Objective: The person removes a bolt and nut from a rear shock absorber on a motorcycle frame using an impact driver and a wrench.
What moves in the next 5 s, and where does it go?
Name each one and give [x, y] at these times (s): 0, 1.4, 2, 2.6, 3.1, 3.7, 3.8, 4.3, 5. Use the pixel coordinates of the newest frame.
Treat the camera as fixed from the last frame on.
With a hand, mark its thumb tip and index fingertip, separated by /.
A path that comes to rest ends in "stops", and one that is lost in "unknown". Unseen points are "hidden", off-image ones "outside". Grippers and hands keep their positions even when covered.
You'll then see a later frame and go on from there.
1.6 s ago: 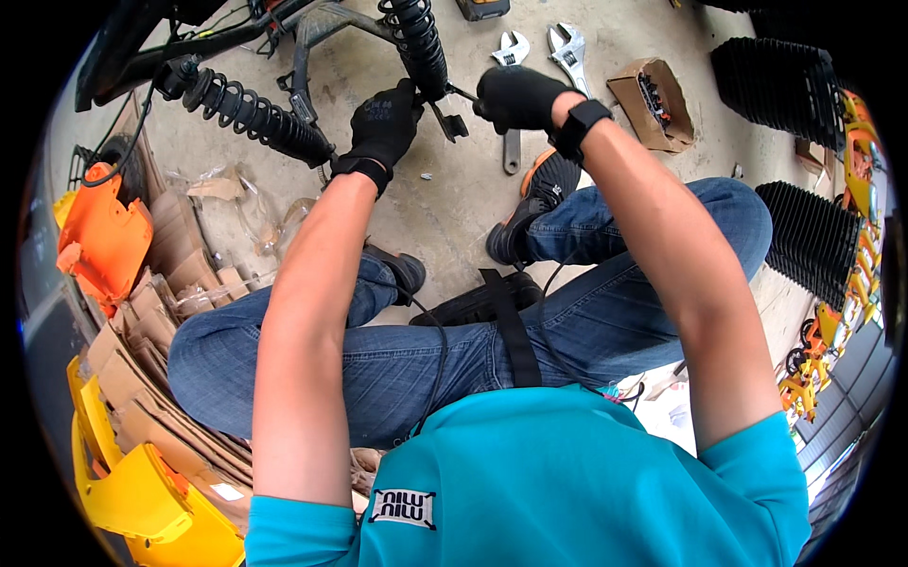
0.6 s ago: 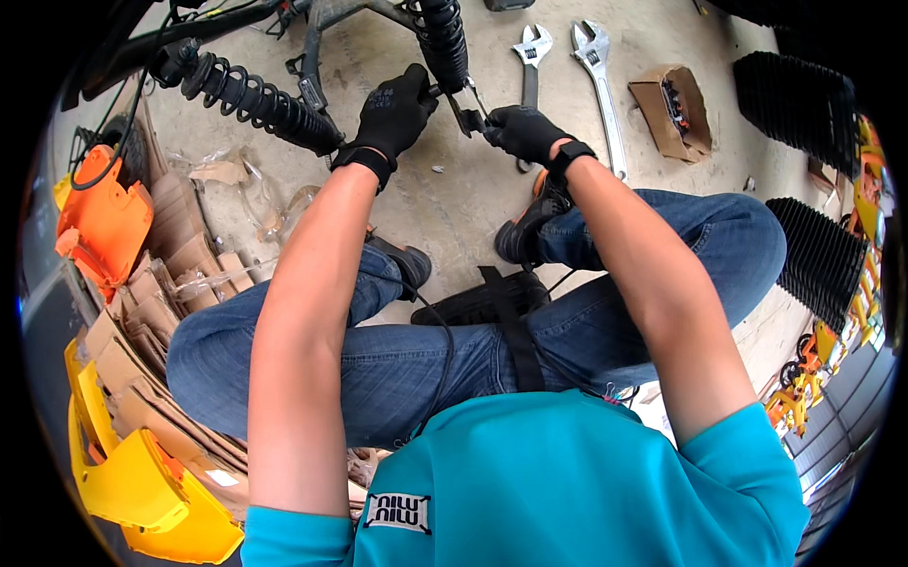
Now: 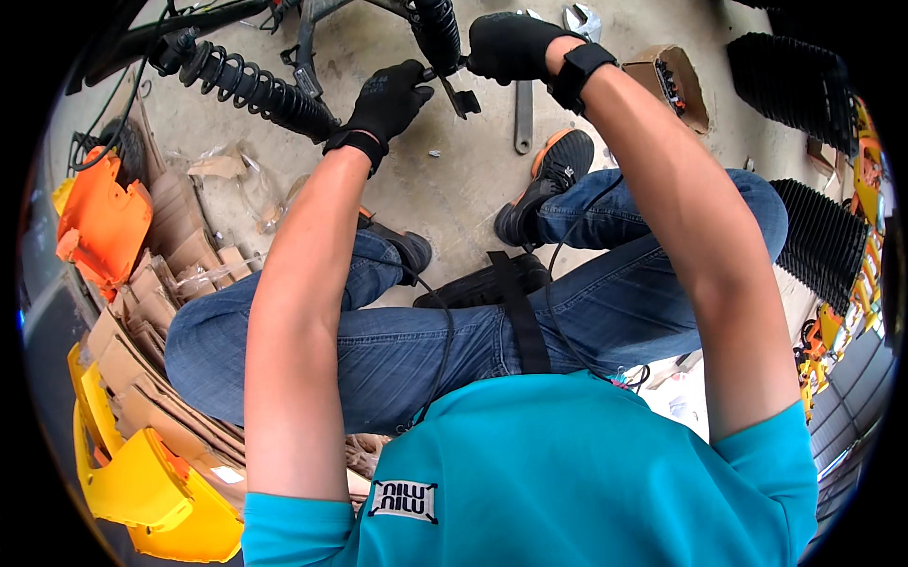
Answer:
small silver combination wrench: [465, 61] [466, 59] [470, 81] [476, 67] [479, 75] [475, 83] [477, 85] [467, 58] [472, 87]
right hand: [475, 67]/[499, 70] [474, 55]/[490, 57] [474, 106]/[464, 102] [484, 71]/[503, 81] [494, 97]/[497, 95] [482, 106]/[481, 107] [490, 109]/[490, 113] [479, 51]/[497, 59] [470, 108]/[471, 110]

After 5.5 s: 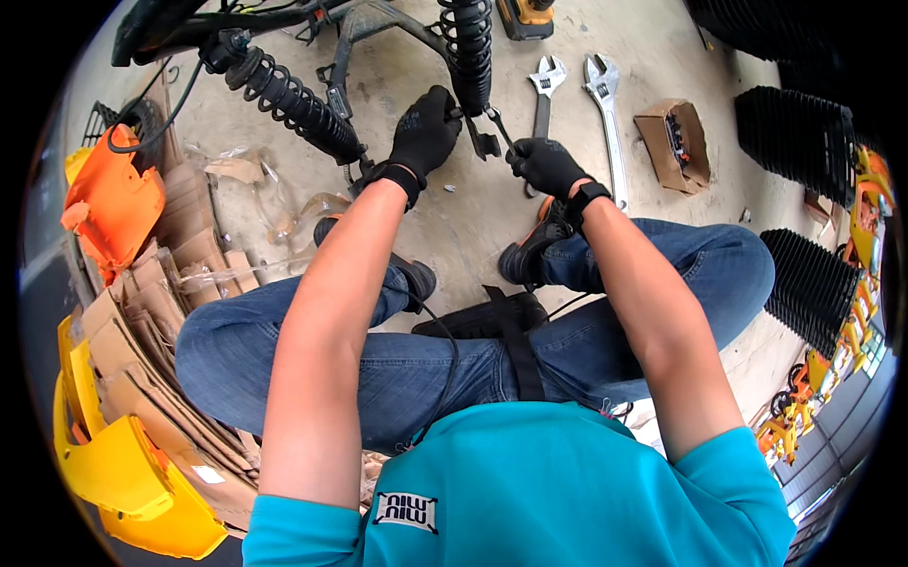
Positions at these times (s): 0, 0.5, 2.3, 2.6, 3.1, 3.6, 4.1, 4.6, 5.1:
small silver combination wrench: [505, 135] [510, 122] [497, 175] stops
left hand: [458, 118]/[448, 107] [459, 110]/[452, 111] [462, 112]/[459, 114] [462, 114]/[461, 109] [457, 101]/[463, 113] [458, 110]/[461, 116] [458, 108]/[460, 115] [459, 109]/[464, 124] [456, 103]/[466, 125]
right hand: [513, 156]/[516, 164] [531, 141]/[539, 144] [513, 182]/[510, 179] [523, 172]/[520, 168] [521, 154]/[520, 153] [486, 102]/[483, 107] [482, 104]/[482, 115] [487, 105]/[485, 113] [489, 100]/[488, 113]

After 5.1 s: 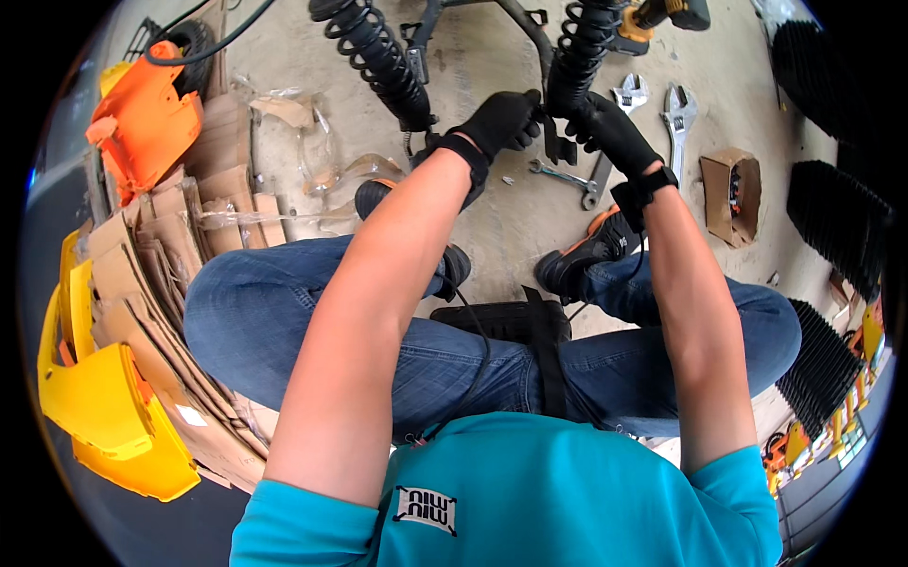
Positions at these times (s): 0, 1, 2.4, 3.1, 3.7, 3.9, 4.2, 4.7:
right hand: [576, 104]/[570, 116] [578, 106]/[572, 116] [575, 107]/[573, 121] [578, 110]/[573, 121] [575, 107]/[572, 119] [576, 105]/[573, 119] [575, 105]/[572, 118] [581, 123]/[574, 126]

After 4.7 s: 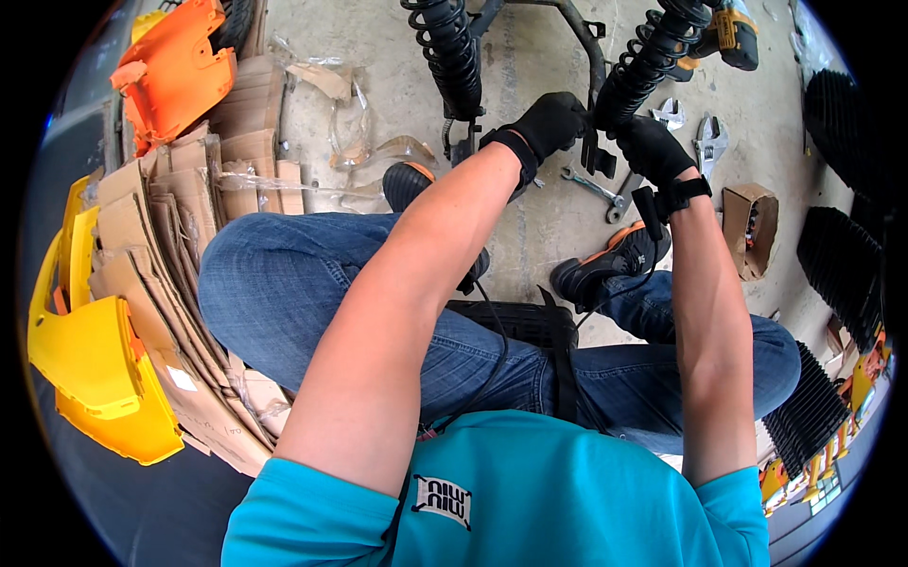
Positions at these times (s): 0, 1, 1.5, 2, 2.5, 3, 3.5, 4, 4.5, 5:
metal socket bit: hidden hidden hidden hidden hidden [575, 186] [526, 161] [504, 111] [490, 106] [494, 110]
left hand: [594, 118]/[586, 123] [596, 120]/[586, 124] [589, 118]/[583, 132] [588, 117]/[581, 127] [575, 162]/[567, 159] [567, 167]/[562, 172] [525, 167]/[521, 159] [387, 56]/[366, 63] [466, 23]/[452, 21] [463, 30]/[458, 17]
right hand: [618, 137]/[610, 139] [615, 136]/[609, 138] [612, 122]/[604, 127] [612, 127]/[607, 135] [631, 181]/[636, 178] [578, 202]/[581, 209] [545, 154]/[534, 153] [515, 108]/[513, 106] [503, 104]/[501, 98] [491, 111]/[490, 102]

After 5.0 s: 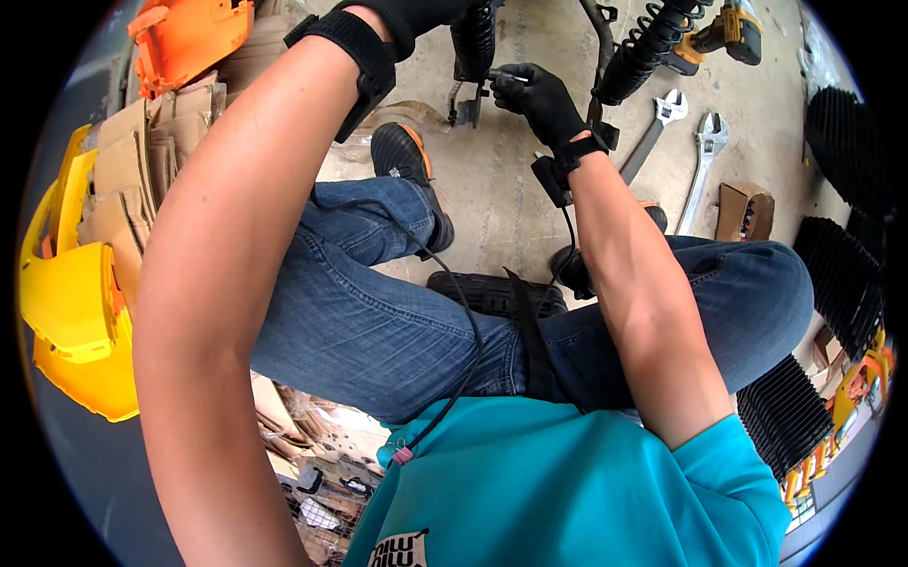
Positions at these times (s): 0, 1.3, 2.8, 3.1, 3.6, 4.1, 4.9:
yellow and black cordless impact driver: [711, 37] [711, 37] [711, 37] [717, 35] [770, 97] [636, 250] [588, 203]
left hand: outside outside outside outside outside [502, 32]/[472, 38] [498, 80]/[501, 79]
right hand: [503, 78]/[503, 72] [501, 79]/[493, 78] [706, 67]/[719, 68] [701, 29]/[704, 27] [766, 78]/[760, 73] [640, 174]/[633, 171] [579, 177]/[575, 178]

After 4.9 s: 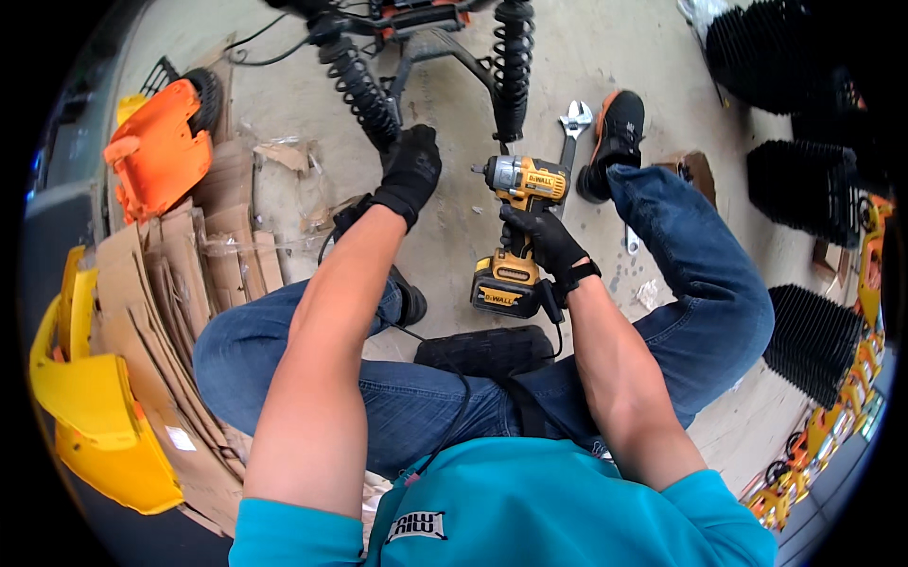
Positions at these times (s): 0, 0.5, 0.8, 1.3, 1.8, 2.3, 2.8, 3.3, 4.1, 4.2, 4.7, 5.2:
yellow and black cordless impact driver: [518, 227] [530, 231] [528, 234] [533, 231] [536, 234] [547, 246] [548, 245] [560, 249] [565, 247] [563, 247] [546, 254] [501, 236]
metal socket bit: hidden hidden hidden hidden [428, 185] [452, 197] [476, 193] [471, 193] [462, 207] [458, 210] [469, 183] hidden
left hand: [427, 153]/[430, 151] [431, 149]/[430, 151] [436, 146]/[433, 148] [449, 155]/[439, 151] [410, 213]/[429, 190] [431, 211]/[445, 195] [446, 204]/[456, 187] [446, 197]/[467, 184] [437, 192]/[460, 207] [438, 191]/[457, 208] [449, 161]/[466, 163] [441, 169]/[449, 172]
right hand: [513, 212]/[512, 215] [514, 221]/[515, 223] [511, 229]/[513, 228] [515, 226]/[517, 223] [524, 234]/[517, 225] [542, 241]/[526, 231] [556, 238]/[537, 226] [556, 261]/[536, 219] [549, 268]/[540, 218] [548, 266]/[540, 218] [532, 259]/[518, 220] [492, 218]/[480, 219]

